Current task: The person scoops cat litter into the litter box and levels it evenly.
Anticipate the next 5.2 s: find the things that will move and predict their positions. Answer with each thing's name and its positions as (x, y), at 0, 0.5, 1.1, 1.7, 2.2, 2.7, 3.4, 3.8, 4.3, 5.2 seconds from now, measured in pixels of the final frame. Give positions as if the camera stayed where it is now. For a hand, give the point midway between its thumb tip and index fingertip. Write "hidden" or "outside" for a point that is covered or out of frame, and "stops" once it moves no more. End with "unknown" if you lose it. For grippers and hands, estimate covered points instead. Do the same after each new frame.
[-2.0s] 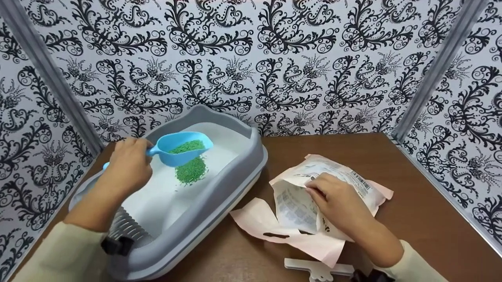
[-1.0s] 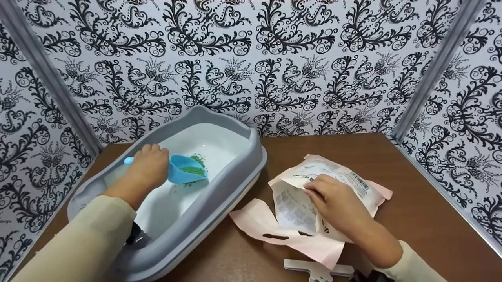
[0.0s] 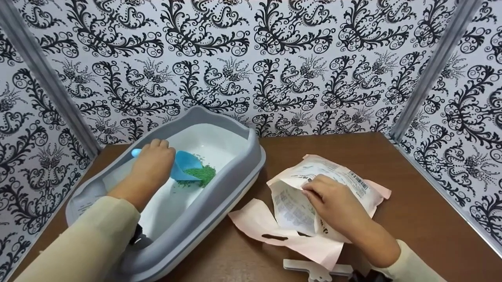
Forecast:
blue plastic scoop: (181, 166) (183, 163) (183, 160) (173, 157) (180, 155) (201, 162) (231, 166) (237, 176) (246, 194) (263, 216)
left hand: (167, 161) (170, 161) (168, 160) (152, 160) (153, 166) (176, 170) (205, 178) (213, 186) (221, 202) (241, 220)

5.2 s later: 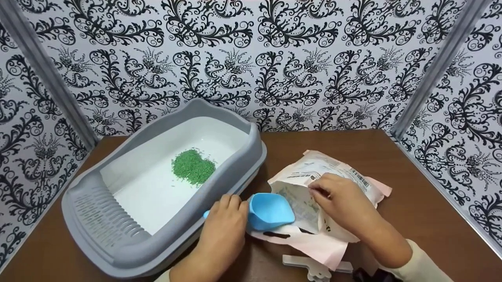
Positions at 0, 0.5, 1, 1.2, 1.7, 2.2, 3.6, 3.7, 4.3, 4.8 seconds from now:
blue plastic scoop: (264, 211) (269, 213) (280, 212) (286, 209) (296, 206) (305, 202) (309, 182) (308, 182) (309, 179) (281, 193)
left hand: (241, 215) (248, 217) (264, 209) (270, 207) (283, 206) (295, 203) (311, 191) stops
right hand: (312, 193) (312, 193) (310, 194) (311, 193) (312, 190) (311, 189) (317, 178) stops

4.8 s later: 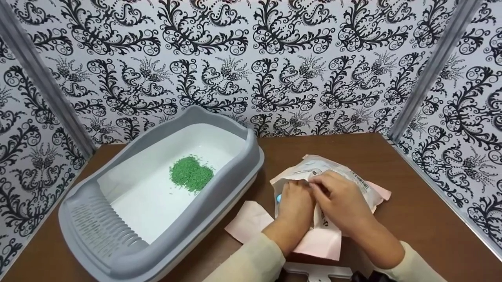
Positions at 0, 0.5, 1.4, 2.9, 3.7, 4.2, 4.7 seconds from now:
blue plastic scoop: (279, 198) (306, 189) (304, 197) (289, 207) (287, 207) (282, 206) (268, 204)
left hand: (310, 193) (304, 193) (292, 206) (269, 219) (265, 217) (259, 219) (244, 217)

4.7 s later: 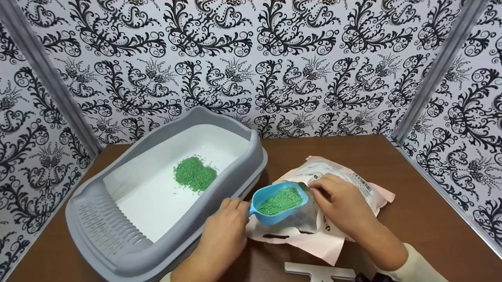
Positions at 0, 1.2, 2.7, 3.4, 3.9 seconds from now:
blue plastic scoop: (271, 204) (227, 173) (161, 172) (155, 190) (156, 194)
left hand: (247, 218) (205, 190) (138, 184) (129, 201) (134, 197)

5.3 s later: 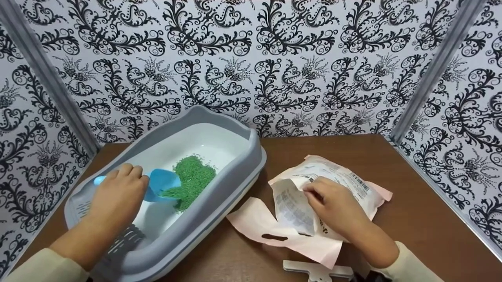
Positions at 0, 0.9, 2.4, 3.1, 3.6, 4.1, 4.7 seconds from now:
blue plastic scoop: (157, 186) (159, 184) (177, 172) (202, 167) (225, 172) (249, 185) (255, 202)
left hand: (138, 191) (140, 194) (148, 187) (177, 187) (201, 192) (226, 198) (230, 216)

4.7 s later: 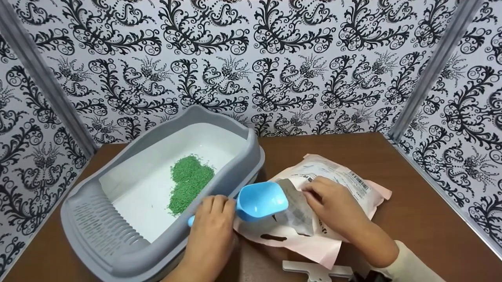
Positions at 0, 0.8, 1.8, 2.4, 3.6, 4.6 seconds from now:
blue plastic scoop: (253, 202) (253, 212) (275, 209) (288, 204) (302, 190) (303, 183)
left hand: (229, 217) (233, 221) (259, 211) (278, 209) (296, 196) (302, 192)
right hand: (304, 194) (306, 199) (306, 196) (308, 190) stops

